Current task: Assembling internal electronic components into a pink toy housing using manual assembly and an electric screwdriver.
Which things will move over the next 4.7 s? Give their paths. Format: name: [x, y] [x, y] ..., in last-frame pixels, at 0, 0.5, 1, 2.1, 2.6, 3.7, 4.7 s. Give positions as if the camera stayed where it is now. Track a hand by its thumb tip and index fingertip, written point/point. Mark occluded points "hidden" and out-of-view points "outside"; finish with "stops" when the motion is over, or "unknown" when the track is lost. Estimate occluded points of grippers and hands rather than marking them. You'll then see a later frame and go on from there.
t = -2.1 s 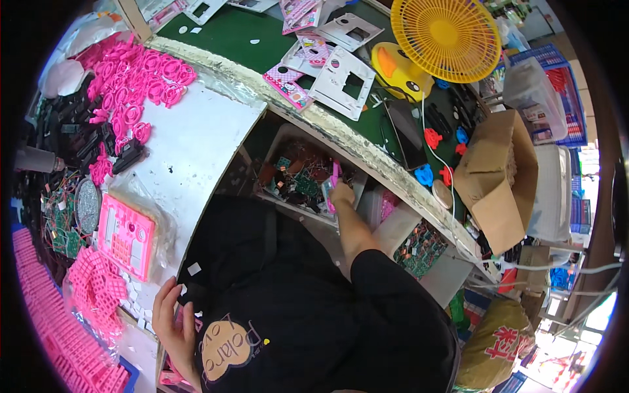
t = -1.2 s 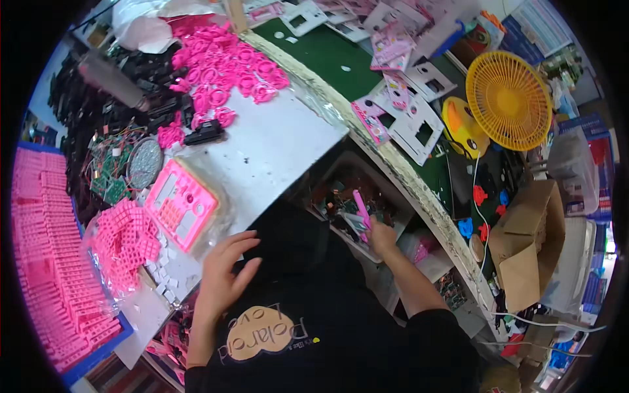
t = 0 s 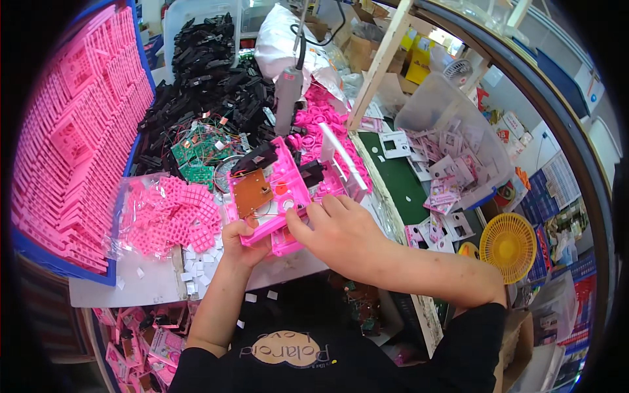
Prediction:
bunch of pink toy housings with boards: [271, 195] [235, 213] [242, 220] [209, 230] [202, 233] [241, 250] [186, 311]
white plastic faceplate: [342, 160] [345, 221] [359, 206] [186, 248] [175, 249] hidden hidden
white faceplate with pink print: [371, 125] [371, 125] [371, 125] [368, 122] [380, 129] [244, 251] [178, 334]
left hand: [249, 228]/[268, 190] [221, 250]/[221, 211] [232, 258]/[230, 223] [194, 252]/[185, 237] [182, 258]/[178, 242] [238, 294]/[196, 258] [183, 347]/[156, 329]
right hand: [317, 237]/[299, 214] [341, 206]/[354, 190] [364, 192]/[360, 192] [371, 117]/[384, 122] [399, 127]/[399, 128] [259, 272]/[255, 224] [224, 341]/[177, 281]

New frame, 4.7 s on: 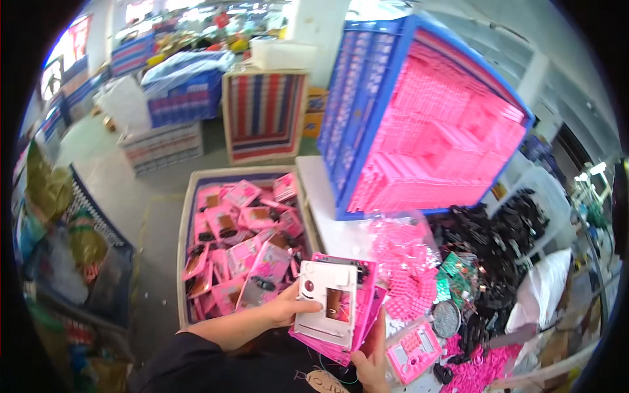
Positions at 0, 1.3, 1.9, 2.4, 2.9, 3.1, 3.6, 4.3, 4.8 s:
bunch of pink toy housings with boards: [346, 307] [434, 23] [435, 23] [432, 21] [427, 20] [426, 21] [449, 35] stops
white faceplate with pink print: [326, 300] [448, 15] hidden hidden hidden hidden hidden hidden hidden
left hand: [318, 305]/[324, 275] [434, 7]/[429, 11] [439, 20]/[423, 16] [435, 14]/[403, 6] [410, 2]/[386, 3] outside [453, 36]/[434, 35] [454, 22]/[421, 13] [437, 16]/[409, 13]
right hand: [345, 351]/[384, 304] [379, 338]/[383, 323] [373, 333]/[374, 321] [370, 339]/[371, 326] [370, 345]/[371, 332] [371, 346]/[372, 333] [369, 342]/[371, 329] [368, 342]/[370, 331] [366, 346]/[366, 334]

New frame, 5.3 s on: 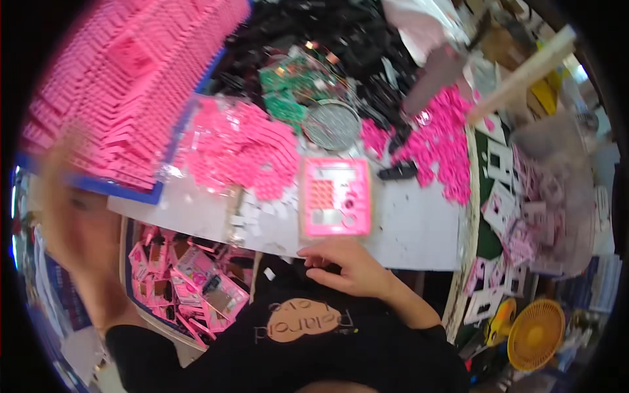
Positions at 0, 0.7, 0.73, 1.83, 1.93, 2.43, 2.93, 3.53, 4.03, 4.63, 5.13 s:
handful of white plastic discs: hidden hidden hidden hidden hidden outside outside [551, 366] [402, 194] [394, 181] [378, 175]
right hand: [312, 274]/[303, 253] [442, 209]/[442, 202] [446, 206]/[446, 200] outside outside outside outside [547, 362]/[559, 352] [382, 203]/[390, 186] [401, 205]/[399, 186] [381, 204]/[383, 199]

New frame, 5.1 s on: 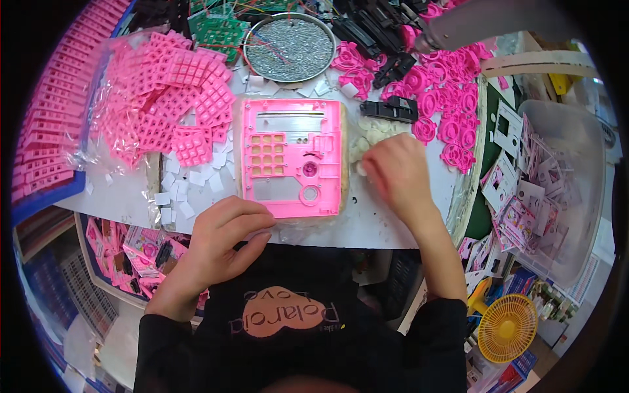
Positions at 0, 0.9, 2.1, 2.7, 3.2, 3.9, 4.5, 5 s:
single white plastic disc: [363, 167] hidden [309, 171] stops
grey electric screwdriver: [491, 22] [491, 22] [490, 184] [426, 247] [432, 254] [399, 202] [497, 105] [477, 18]
pink button keypad: [192, 145] [192, 145] [192, 145] [192, 145] [192, 145] [192, 145] [195, 149] [255, 222]
left hand: [261, 234]/[271, 219] [285, 193]/[290, 162] [291, 197]/[277, 194] [288, 219]/[279, 214] [300, 236]/[286, 229] [307, 211]/[304, 188] [203, 163]/[190, 142] [249, 228]/[250, 221]
right hand: [363, 167]/[367, 161] [315, 165]/[328, 157] [384, 193]/[419, 78] [342, 274]/[383, 178] [352, 292]/[390, 212] [304, 178]/[326, 160] [429, 98]/[433, 48] [273, 205]/[261, 172]

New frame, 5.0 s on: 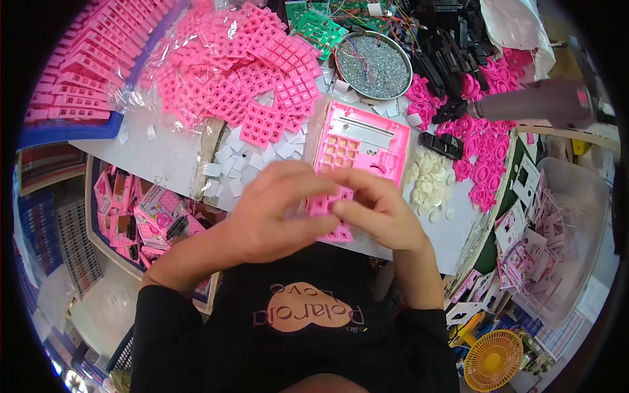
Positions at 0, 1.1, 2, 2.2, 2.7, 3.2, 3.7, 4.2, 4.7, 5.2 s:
pink button keypad: [331, 213] [337, 157] stops
green and brown wired circuit board: [320, 31] [320, 31] [326, 35] outside outside [337, 126] [290, 139] [269, 128] [267, 128] [354, 254]
left hand: [314, 218]/[328, 212] [267, 80]/[266, 61] [317, 24]/[302, 18] outside outside [280, 150]/[286, 107] [270, 146]/[286, 130] [244, 132]/[273, 107] [243, 133]/[271, 111] [320, 259]/[340, 237]
right hand: [348, 202]/[340, 170] [320, 228]/[329, 162] [349, 228]/[352, 200] [364, 225]/[368, 204] [355, 211]/[355, 187] [365, 116]/[330, 105] [378, 126]/[355, 124] [335, 146]/[339, 117] [348, 189]/[314, 178] [361, 264]/[351, 221]

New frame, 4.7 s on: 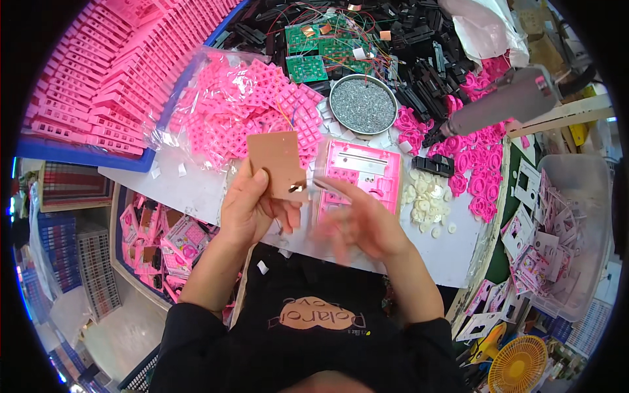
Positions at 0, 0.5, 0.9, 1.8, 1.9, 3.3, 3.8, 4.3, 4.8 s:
grey electric screwdriver: [503, 102] [503, 102] [503, 102] [503, 102] [503, 102] [467, 205] [457, 172] [438, 171] [447, 193]
green and brown wired circuit board: [276, 165] [356, 264] [347, 188] [343, 183] stops
left hand: [258, 170]/[279, 152] [329, 274]/[345, 253] [322, 265]/[319, 213] [329, 244]/[336, 206] [337, 222]/[336, 200] [350, 221]/[346, 213] [341, 207]/[332, 202] [339, 217]/[334, 209] [352, 208]/[349, 200]
right hand: [345, 209]/[318, 203] [362, 273]/[350, 236] [357, 190]/[346, 165] [368, 207]/[363, 185] [479, 158]/[491, 140] [406, 225]/[410, 183] [393, 164]/[403, 141] [369, 169]/[382, 155] [404, 213]/[402, 177]

